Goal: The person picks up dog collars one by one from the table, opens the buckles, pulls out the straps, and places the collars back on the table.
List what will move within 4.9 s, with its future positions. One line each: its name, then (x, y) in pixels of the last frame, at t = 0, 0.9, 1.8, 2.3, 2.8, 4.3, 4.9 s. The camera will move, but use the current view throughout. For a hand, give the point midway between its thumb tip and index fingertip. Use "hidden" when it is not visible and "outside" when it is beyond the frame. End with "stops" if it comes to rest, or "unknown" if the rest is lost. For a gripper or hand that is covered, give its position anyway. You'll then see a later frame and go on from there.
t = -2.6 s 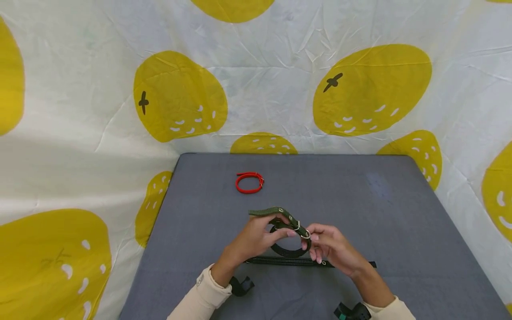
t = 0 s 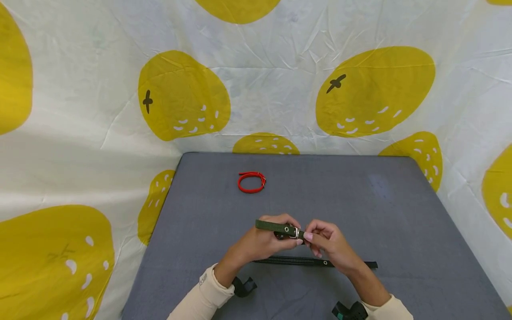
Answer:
left hand: (306, 240) (309, 238) (304, 222) (305, 231) (306, 234) (308, 239) (308, 242)

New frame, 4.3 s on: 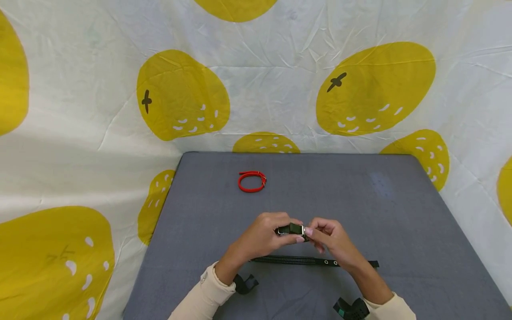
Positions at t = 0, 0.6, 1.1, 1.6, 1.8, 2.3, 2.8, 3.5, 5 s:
left hand: (309, 238) (309, 241) (305, 240) (303, 238) (302, 237) (292, 230) (283, 223) (243, 201) (245, 228)
right hand: (315, 237) (311, 240) (312, 241) (313, 239) (313, 238) (321, 234) (324, 230) (348, 210) (374, 241)

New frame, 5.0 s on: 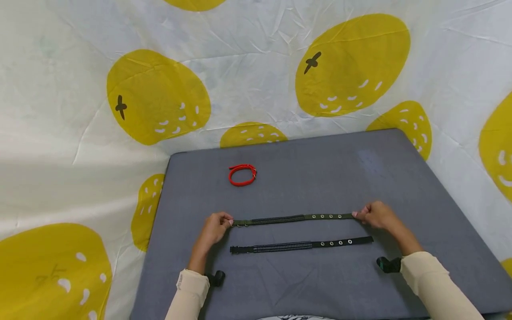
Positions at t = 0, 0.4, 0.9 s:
left hand: (238, 222) (236, 223) (228, 206)
right hand: (365, 219) (365, 219) (360, 196)

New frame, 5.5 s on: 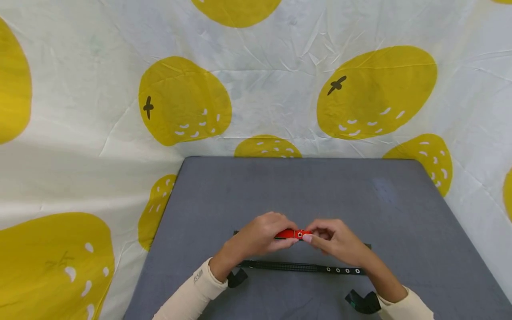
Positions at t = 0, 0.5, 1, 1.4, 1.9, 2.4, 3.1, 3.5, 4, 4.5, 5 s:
red dog collar: (293, 235) (292, 233) (290, 231) (288, 230) (286, 230) (286, 231) (286, 230) (287, 224) (287, 223) (290, 227) (293, 225)
left hand: (301, 239) (301, 237) (300, 237) (295, 234) (295, 236) (294, 236) (294, 234) (292, 229) stops
right hand: (311, 240) (316, 242) (312, 241) (317, 240) (304, 239) (313, 239) (313, 237) (317, 229) (307, 223) (303, 226) (300, 225)

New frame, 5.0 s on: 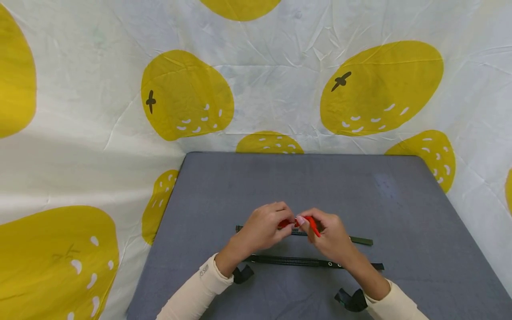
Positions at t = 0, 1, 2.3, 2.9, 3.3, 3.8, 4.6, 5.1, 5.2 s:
left hand: (297, 226) (299, 229) (301, 224) (314, 232) (317, 232) (311, 228) (305, 230) stops
right hand: (304, 224) (310, 220) (316, 232) (317, 236) (320, 236) (325, 233) (315, 233) (322, 235) (325, 234)

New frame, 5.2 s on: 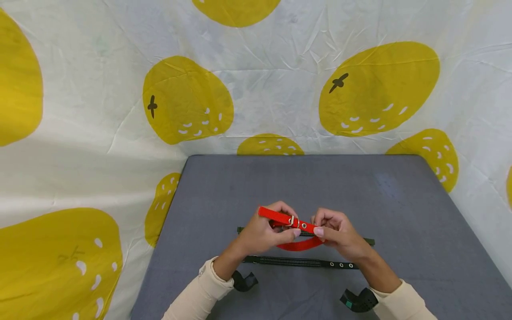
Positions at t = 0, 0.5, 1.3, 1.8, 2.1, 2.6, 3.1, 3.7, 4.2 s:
left hand: (303, 229) (303, 232) (303, 234) (303, 233) (302, 231) (300, 229) (300, 224) (296, 219) (295, 223)
right hand: (322, 234) (312, 233) (313, 236) (319, 236) (313, 232) (317, 233) (318, 229) (328, 226) (330, 219)

